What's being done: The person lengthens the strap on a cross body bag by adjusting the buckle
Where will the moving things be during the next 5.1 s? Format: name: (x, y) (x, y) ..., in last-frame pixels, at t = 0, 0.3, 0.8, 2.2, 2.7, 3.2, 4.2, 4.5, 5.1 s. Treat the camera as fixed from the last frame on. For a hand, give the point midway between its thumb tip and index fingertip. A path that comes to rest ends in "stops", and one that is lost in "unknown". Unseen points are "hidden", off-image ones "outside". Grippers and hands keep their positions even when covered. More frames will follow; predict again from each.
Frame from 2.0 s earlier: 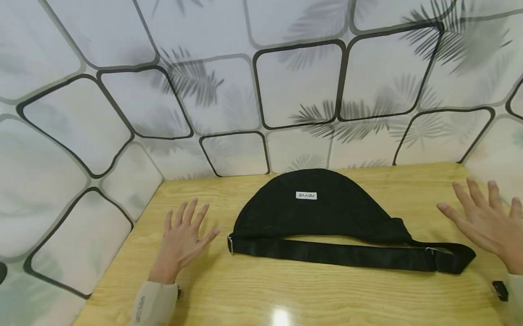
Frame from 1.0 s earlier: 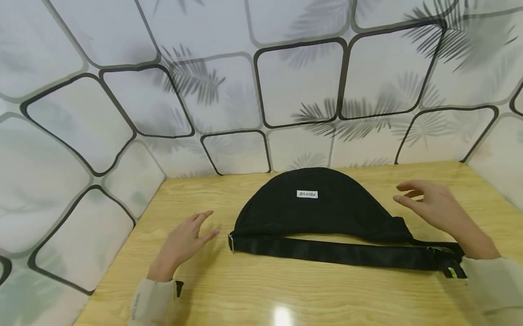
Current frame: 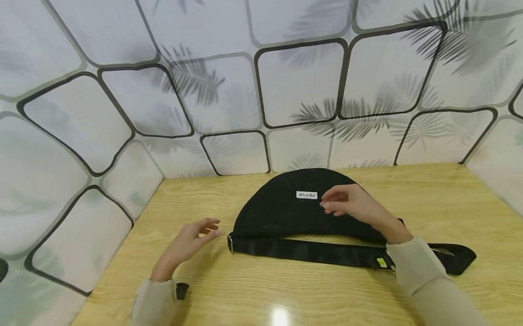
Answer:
left hand: (221, 225) (224, 228) (224, 230) (226, 232) (230, 233) (233, 230) (235, 231) (237, 232) (241, 229)
right hand: (323, 203) (310, 208) (291, 214) (266, 227) (262, 231) (254, 236) (256, 232) stops

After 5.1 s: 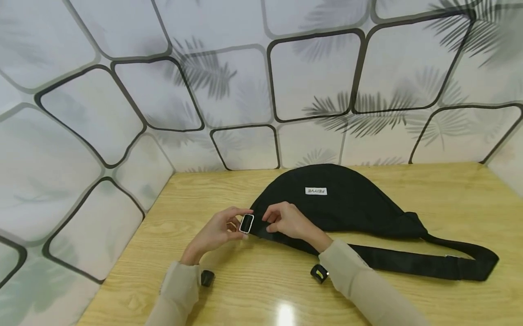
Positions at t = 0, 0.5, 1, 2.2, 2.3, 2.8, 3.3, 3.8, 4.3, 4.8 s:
right hand: (264, 226) (264, 225) (262, 224) (270, 232) (268, 232) (260, 227) (260, 221) (262, 217) (255, 214) (252, 219)

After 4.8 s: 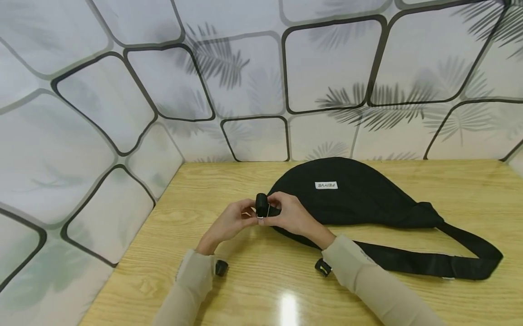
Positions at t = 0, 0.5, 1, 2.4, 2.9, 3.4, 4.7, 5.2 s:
left hand: (263, 214) (263, 213) (264, 213) (260, 212) (259, 212) (283, 210) (286, 208) (287, 208)
right hand: (262, 212) (262, 211) (264, 212) (285, 209) (287, 211) (285, 211) (298, 211) (291, 207)

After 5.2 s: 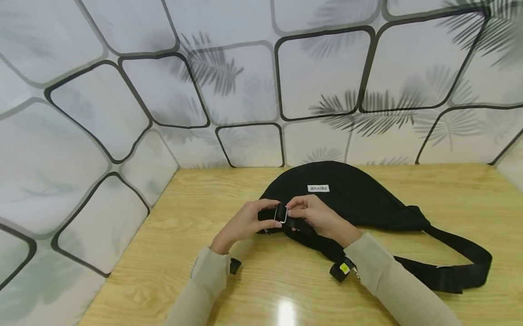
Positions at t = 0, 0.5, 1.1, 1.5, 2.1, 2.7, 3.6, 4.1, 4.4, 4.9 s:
right hand: (286, 212) (295, 221) (293, 219) (290, 214) (295, 215) (289, 210) (283, 210) (290, 209) (295, 210) (302, 210)

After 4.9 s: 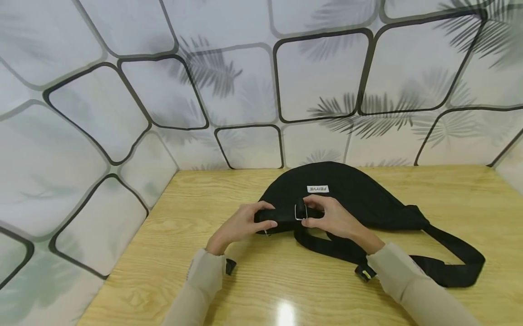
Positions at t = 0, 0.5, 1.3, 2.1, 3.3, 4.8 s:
left hand: (276, 216) (273, 215) (274, 216) (302, 212) (305, 212) (301, 207)
right hand: (301, 212) (308, 210) (305, 208) (300, 207) (318, 213) (314, 213)

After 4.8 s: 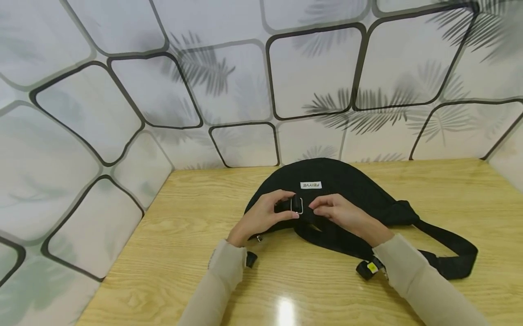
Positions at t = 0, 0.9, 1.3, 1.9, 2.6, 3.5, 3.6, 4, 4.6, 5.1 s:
left hand: (297, 205) (300, 207) (301, 210) (297, 208) (297, 209) (296, 210) (296, 211) (292, 211) (289, 211) (306, 210)
right hand: (310, 211) (305, 205) (305, 199) (294, 206) (298, 206) (309, 206) (311, 205) (317, 205) (323, 207) (315, 204)

